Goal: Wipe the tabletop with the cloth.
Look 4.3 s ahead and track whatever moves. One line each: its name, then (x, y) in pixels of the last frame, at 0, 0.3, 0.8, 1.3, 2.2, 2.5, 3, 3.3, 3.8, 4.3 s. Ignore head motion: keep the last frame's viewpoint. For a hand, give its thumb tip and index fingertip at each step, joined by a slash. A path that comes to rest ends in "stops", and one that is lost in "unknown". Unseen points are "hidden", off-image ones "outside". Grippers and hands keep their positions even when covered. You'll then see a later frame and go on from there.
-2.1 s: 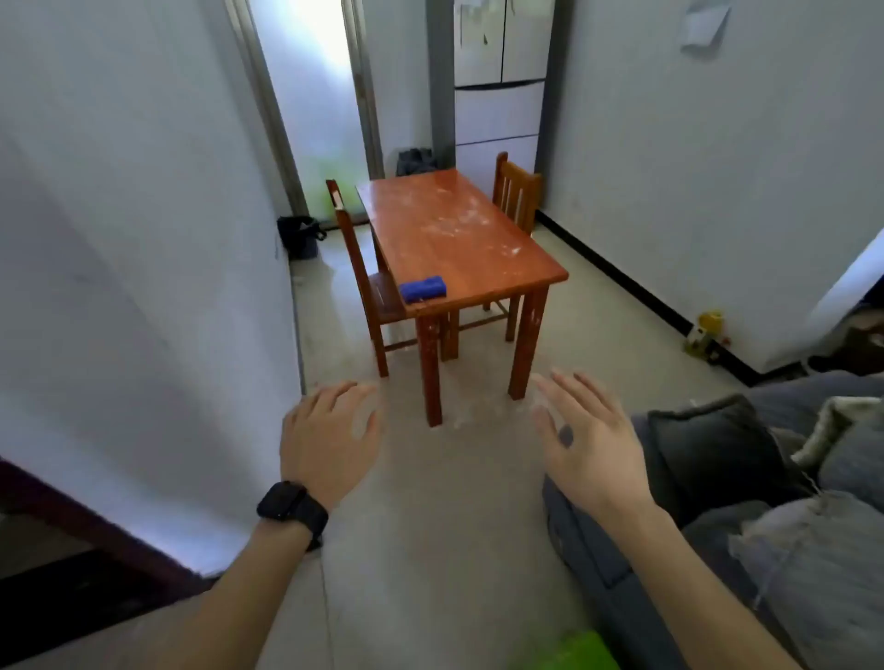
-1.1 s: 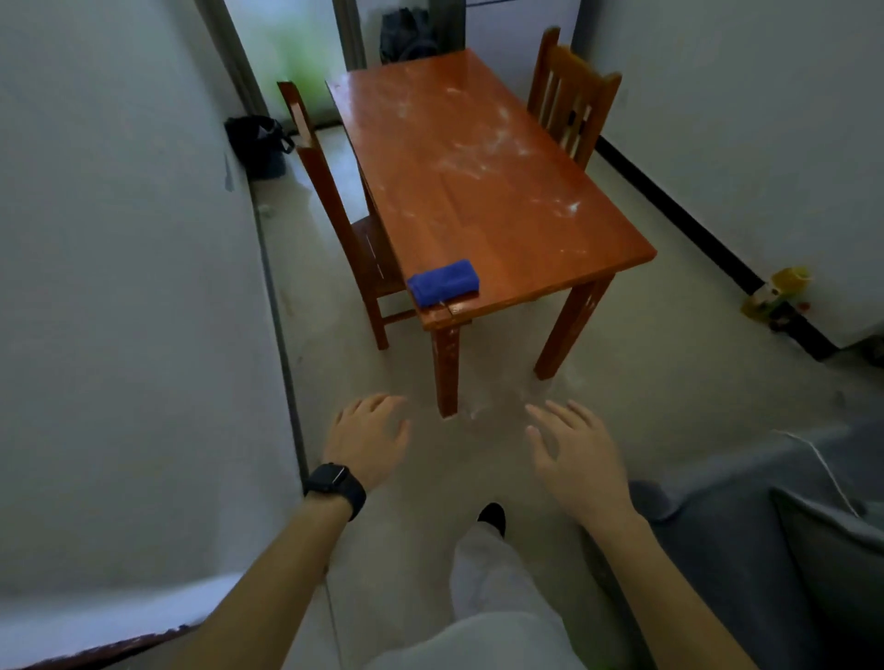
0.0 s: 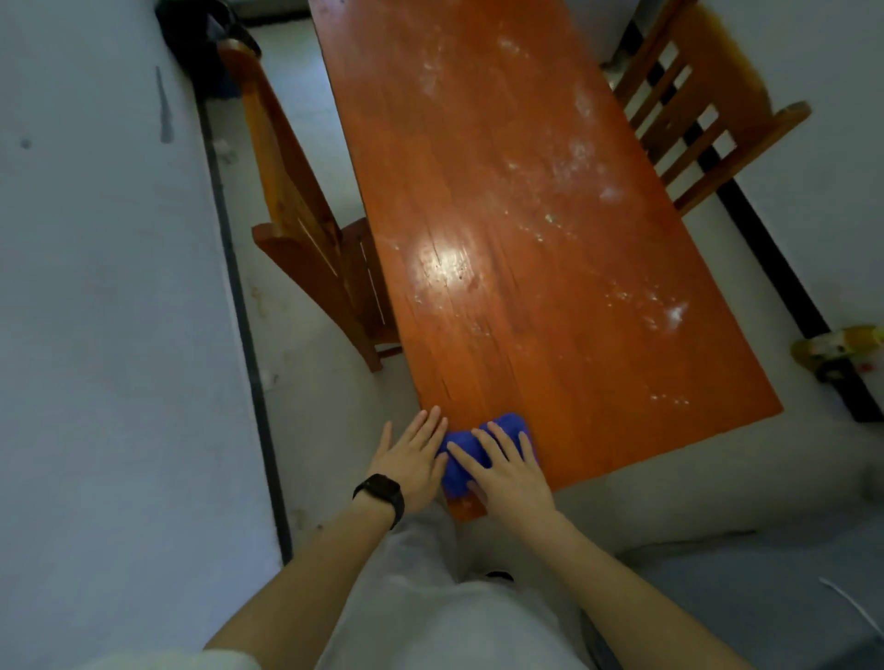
blue cleaning cloth: (483, 450) (526, 456) (478, 500) (526, 453) (590, 423) (764, 363) (746, 339) (675, 349) (741, 291) (538, 397)
left hand: (445, 450)/(442, 414) (443, 452)/(443, 412) (454, 447)/(443, 410) (488, 456)/(446, 417) (489, 452)/(444, 415) (578, 416)/(549, 379) (635, 414)/(607, 376) (632, 410)/(607, 376) (594, 410)/(567, 380) (515, 426)/(480, 401)
right hand: (478, 510)/(459, 456) (540, 472)/(518, 438) (492, 519)/(469, 492) (547, 483)/(521, 448) (608, 452)/(595, 413) (764, 371)/(784, 352) (758, 355)/(759, 327) (686, 368)/(681, 337) (751, 296)/(758, 273) (567, 420)/(534, 393)

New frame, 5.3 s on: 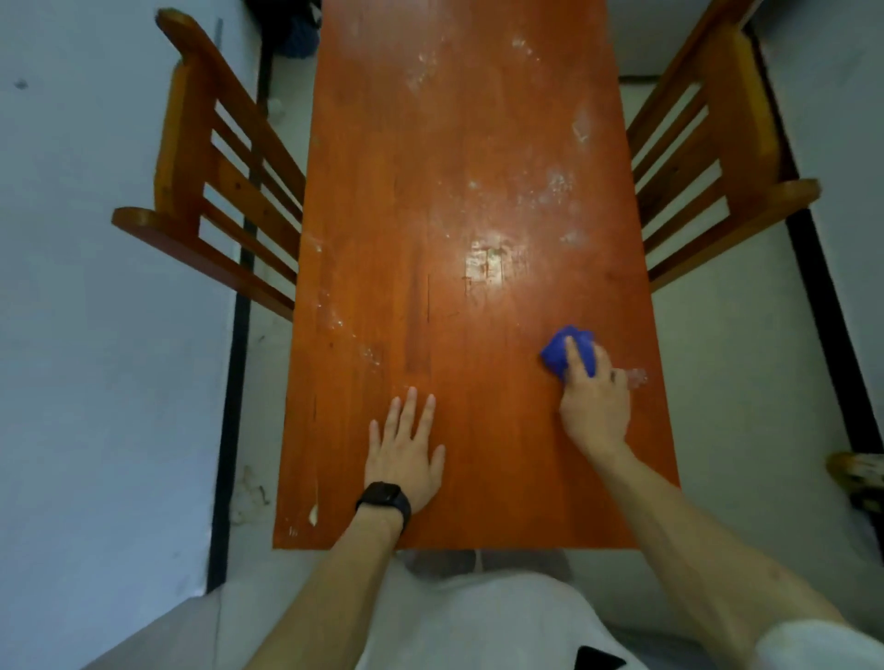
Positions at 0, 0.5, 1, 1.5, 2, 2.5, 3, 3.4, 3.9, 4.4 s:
blue cleaning cloth: (569, 354) (545, 373) (583, 372) (625, 355) (389, 415) (541, 320) (398, 353) (321, 333) (436, 294) (375, 297)
left hand: (443, 439)/(428, 391) (491, 454)/(469, 401) (495, 464)/(468, 404) (495, 460)/(468, 403) (370, 457)/(309, 413) (362, 462)/(311, 419) stops
right hand: (575, 387)/(577, 342) (563, 406)/(548, 362) (590, 404)/(586, 358) (623, 375)/(633, 340) (415, 447)/(379, 411) (537, 338)/(547, 304) (420, 380)/(395, 340) (334, 349)/(319, 317) (435, 308)/(437, 274) (386, 318)/(384, 280)

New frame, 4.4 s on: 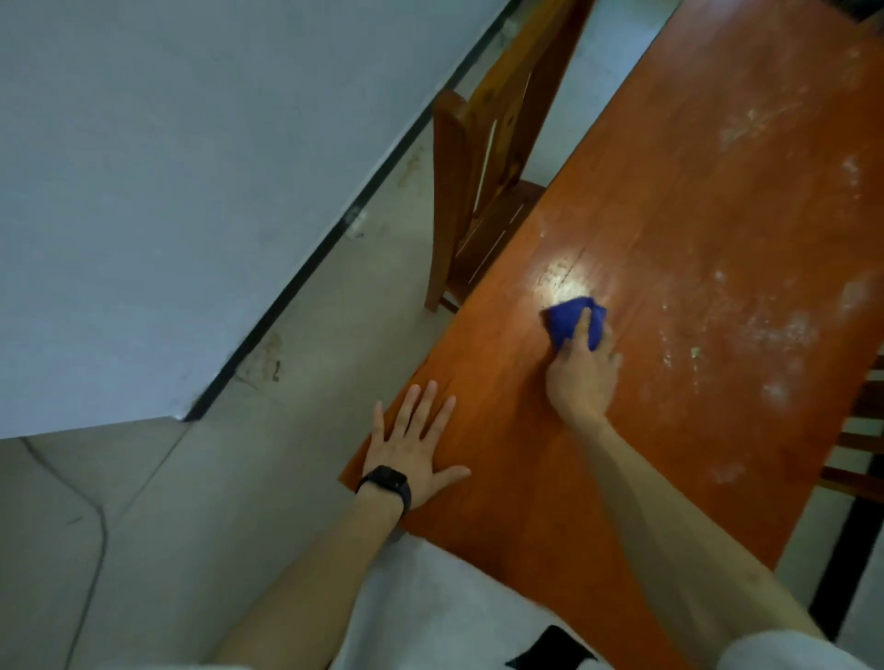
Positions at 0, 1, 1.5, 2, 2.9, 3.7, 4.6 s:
blue cleaning cloth: (575, 323) (745, 501) (747, 525) (675, 499) (769, 511) (746, 429) (826, 634)
left hand: (469, 465)/(446, 394) (487, 467)/(467, 398) (584, 514)/(575, 438) (582, 524)/(578, 438) (617, 492)/(608, 418) (627, 462)/(590, 382) (581, 485)/(573, 429)
right hand: (571, 350)/(594, 314) (732, 514)/(767, 499) (735, 555)/(770, 521) (675, 535)/(692, 487) (752, 539)/(791, 507) (730, 458)/(761, 422) (815, 644)/(843, 634)

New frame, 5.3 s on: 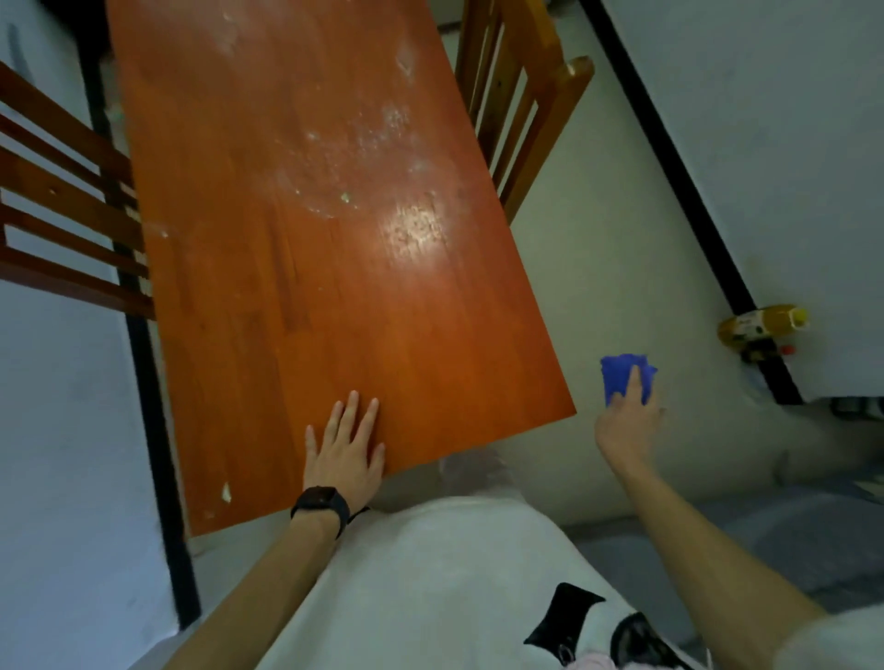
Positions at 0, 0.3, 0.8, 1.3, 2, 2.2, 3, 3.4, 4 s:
blue cleaning cloth: (627, 378) (473, 409) (257, 446) (216, 507) (179, 472) (183, 394) (375, 282) (280, 344) (178, 424)
left hand: (383, 438)/(370, 395) (287, 489)/(264, 447) (185, 571)/(168, 524) (198, 576)/(186, 522) (178, 564)/(182, 523) (189, 558)/(187, 520) (211, 459)/(213, 416) (198, 401)/(203, 361) (169, 376)/(193, 334)
right hand: (614, 399)/(638, 370) (458, 437)/(473, 402) (279, 459)/(255, 422) (235, 515)/(210, 491) (207, 465)/(160, 466) (218, 408)/(181, 373) (364, 318)/(394, 278) (298, 361)/(280, 329) (195, 447)/(189, 402)

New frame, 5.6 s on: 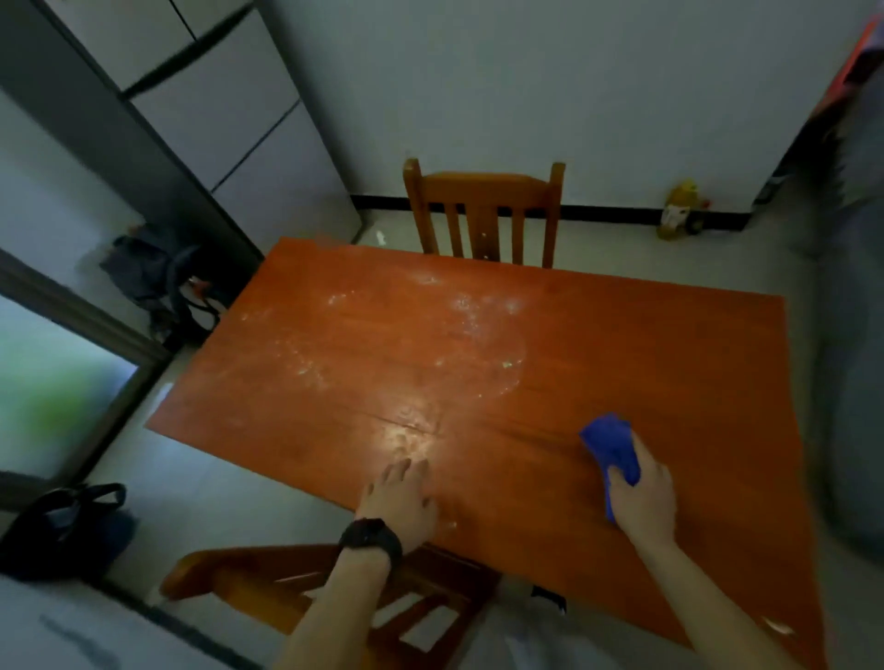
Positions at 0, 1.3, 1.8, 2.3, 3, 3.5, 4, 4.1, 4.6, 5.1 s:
blue cleaning cloth: (612, 449) (494, 338) (429, 333) (469, 302) (517, 333) (556, 328) (630, 298) (558, 297) (594, 263) (597, 303)
left hand: (432, 494)/(427, 455) (393, 374)/(394, 350) (395, 377)/(394, 350) (394, 376)/(392, 349) (395, 375)/(396, 350) (447, 349)/(442, 325) (509, 341)/(506, 315) (507, 343)/(502, 315) (507, 342)/(498, 312) (502, 340)/(490, 314)
right hand: (617, 464)/(628, 446) (495, 351)/(488, 341) (435, 342)/(433, 323) (472, 320)/(479, 292) (494, 344)/(526, 325) (561, 327)/(565, 309) (621, 312)/(645, 291) (563, 319)/(567, 288) (591, 280)/(607, 257) (592, 320)/(610, 293)

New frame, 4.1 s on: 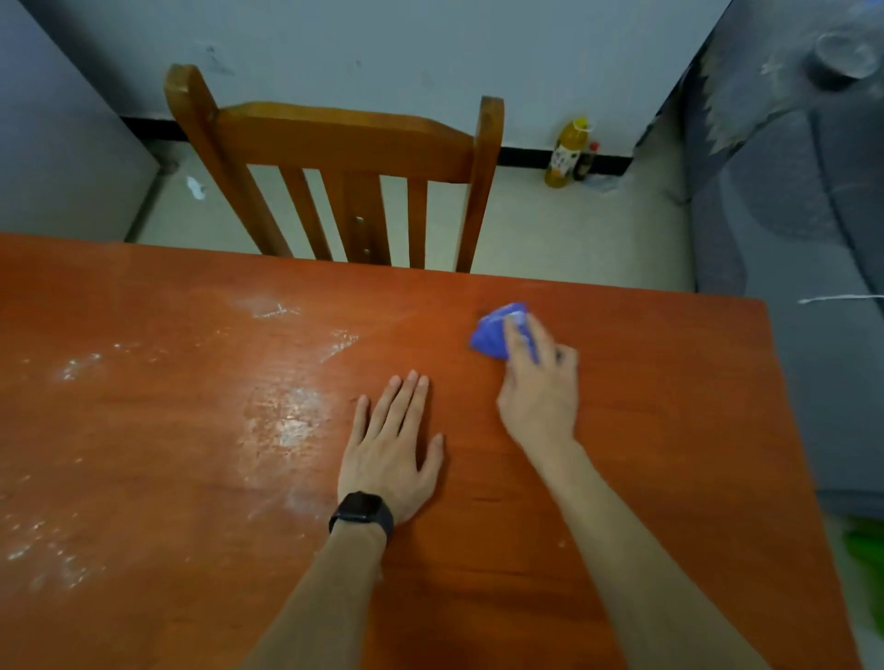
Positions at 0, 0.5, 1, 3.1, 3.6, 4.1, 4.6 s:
blue cleaning cloth: (504, 334) (547, 270) (565, 344) (654, 334) (292, 352) (263, 351) (368, 299)
left hand: (437, 431)/(420, 376) (437, 429)/(413, 373) (427, 427)/(398, 375) (237, 402)/(239, 350) (206, 411)/(203, 362) (185, 410)/(198, 364) (54, 299)/(51, 256)
right hand: (515, 369)/(517, 319) (545, 298)/(563, 258) (561, 372)/(583, 326) (625, 361)/(666, 336) (324, 389)/(306, 329) (283, 397)/(275, 335) (349, 334)/(395, 299)

